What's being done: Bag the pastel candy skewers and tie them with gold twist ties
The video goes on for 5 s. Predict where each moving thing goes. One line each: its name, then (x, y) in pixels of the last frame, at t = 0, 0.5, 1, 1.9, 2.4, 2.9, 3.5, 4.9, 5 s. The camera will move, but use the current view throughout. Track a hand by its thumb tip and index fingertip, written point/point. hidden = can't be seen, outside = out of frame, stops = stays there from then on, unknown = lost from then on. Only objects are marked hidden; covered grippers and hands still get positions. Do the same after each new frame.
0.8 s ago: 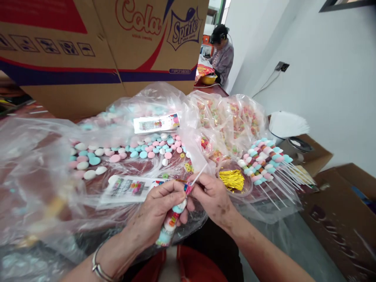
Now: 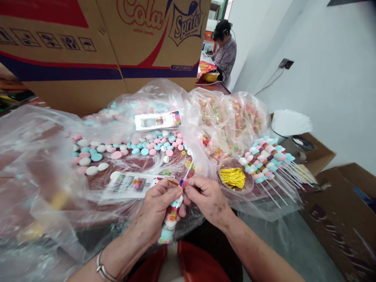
bagged pastel candy skewer: (172, 215) (158, 223) (158, 185) (150, 172) hidden hidden hidden hidden hidden
gold twist tie: (175, 183) hidden hidden (145, 192) hidden hidden hidden hidden hidden
printed clear candy bag: (134, 186) (134, 186) (134, 186) (134, 186) (134, 186) (136, 189) (159, 191) (168, 185) (166, 188)
pastel candy skewer: hidden hidden hidden hidden hidden hidden hidden (276, 142) (253, 148)
left hand: (186, 187)/(181, 190) (183, 205)/(182, 201) (174, 201)/(177, 204) (144, 166)/(159, 185) unknown
right hand: (187, 187)/(188, 201) (180, 209)/(178, 207) (179, 199)/(174, 200) (158, 185)/(154, 190) (166, 177)/(164, 174) (165, 172)/(163, 177) (175, 177)/(176, 186) (292, 165)/(287, 161) (280, 169)/(274, 160)

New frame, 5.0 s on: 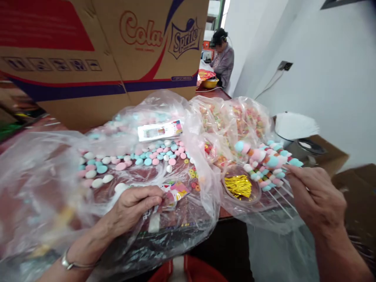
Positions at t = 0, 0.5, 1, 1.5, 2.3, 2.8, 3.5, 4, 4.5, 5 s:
printed clear candy bag: (169, 200) (159, 202) (159, 214) (157, 220) (155, 260) (155, 257) (147, 258) (149, 256) (147, 257) (147, 252)
pastel candy skewer: (256, 154) (203, 186) (195, 201) (188, 203) (169, 235) (169, 238) (161, 239) (162, 240) (160, 240) (161, 236)
left hand: (161, 199)/(163, 206) (156, 203)/(160, 209) (161, 206)/(158, 215) (167, 223)/(163, 226) (189, 239)/(184, 228) (187, 251)/(182, 237) outside/(171, 256) (174, 270)/(173, 244) outside/(174, 253) (172, 264)/(175, 236)
right hand: (287, 176)/(280, 167) (241, 189)/(230, 183) (232, 193)/(221, 192) (221, 192)/(215, 195) (196, 209)/(199, 215) (189, 223)/(197, 225) (190, 212)/(196, 216) (188, 217)/(197, 222) (187, 212)/(194, 215) (188, 212)/(196, 218)

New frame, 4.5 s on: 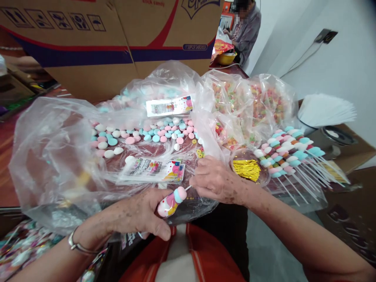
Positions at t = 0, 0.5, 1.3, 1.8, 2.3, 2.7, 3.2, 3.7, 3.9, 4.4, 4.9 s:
printed clear candy bag: (155, 217) (156, 213) (148, 201) (137, 207) (156, 172) (167, 152) (151, 162) (141, 195) (140, 191) (146, 186) (144, 186)
pastel candy skewer: (166, 206) (167, 203) (161, 192) (151, 197) (168, 170) (177, 144) (161, 154) (149, 188) (148, 184) (153, 179) (152, 178)
left hand: (175, 240)/(178, 218) (177, 226)/(180, 205) (167, 217)/(170, 196) (155, 231)/(161, 204) unknown
right hand: (193, 186)/(199, 190) (194, 186)/(201, 192) (192, 175)/(201, 185) (183, 177)/(191, 179) (198, 156)/(208, 164) (202, 131)/(208, 140) (187, 139)/(196, 146) (176, 174)/(185, 182) (175, 170)/(186, 177) (180, 164)/(189, 171) (179, 162)/(185, 167)

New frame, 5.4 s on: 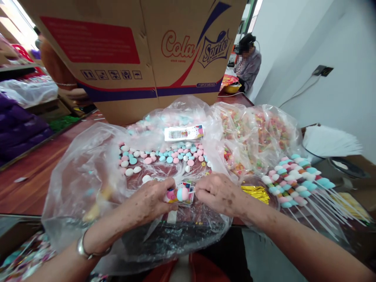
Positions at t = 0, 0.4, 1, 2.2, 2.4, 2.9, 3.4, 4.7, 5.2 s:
printed clear candy bag: (164, 201) (161, 206) (161, 206) (159, 214) (160, 209) (163, 218) (161, 222) (173, 213) (167, 219)
pastel candy skewer: (172, 196) (168, 200) (167, 202) (165, 209) (166, 205) (167, 214) (161, 222) (173, 213) (167, 219)
left hand: (175, 203)/(172, 194) (178, 225)/(177, 205) (175, 222)/(173, 207) (170, 228)/(168, 216) (169, 225)/(167, 215) (178, 232)/(177, 217) (183, 190)/(178, 212) (185, 190)/(184, 195) (190, 198)/(189, 210)
right hand: (200, 192)/(208, 201) (195, 186)/(199, 190) (191, 194)/(197, 199) (189, 198)/(197, 206) (194, 193)/(201, 203) (184, 205)/(189, 211) (183, 191)/(188, 199) (188, 193)/(187, 180) (194, 190)/(189, 197)

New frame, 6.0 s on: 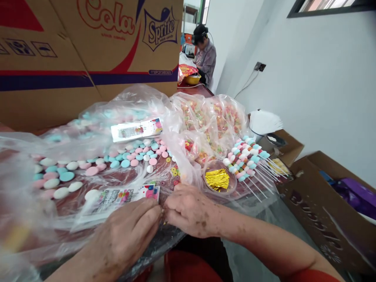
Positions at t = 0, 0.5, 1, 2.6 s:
printed clear candy bag: (154, 219) (136, 220) (135, 224) hidden
pastel candy skewer: (154, 219) (136, 220) (135, 224) hidden
left hand: (155, 220)/(164, 219) (154, 199)/(145, 210) (155, 198)/(147, 206) (143, 205)/(150, 207)
right hand: (166, 209)/(171, 216) (214, 176)/(215, 183) (217, 166)/(213, 171) (155, 197)/(153, 203)

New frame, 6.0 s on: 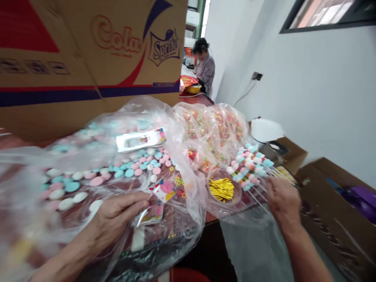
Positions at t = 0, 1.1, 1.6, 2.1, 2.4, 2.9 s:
printed clear candy bag: (154, 204) (148, 212) (142, 218) (134, 241) (138, 258) (142, 246)
pastel candy skewer: (253, 167) (179, 197) (171, 205) (162, 220) (149, 245) (142, 244)
left hand: (149, 203)/(151, 201) (139, 213)/(142, 222) (139, 216)/(139, 225) (150, 244)/(158, 232) (164, 245)/(164, 244) (160, 204)/(161, 218)
right hand: (266, 181)/(263, 184) (212, 194)/(204, 194) (201, 197)/(193, 197) (191, 203)/(190, 208) (175, 220)/(181, 224) (168, 190)/(161, 174)

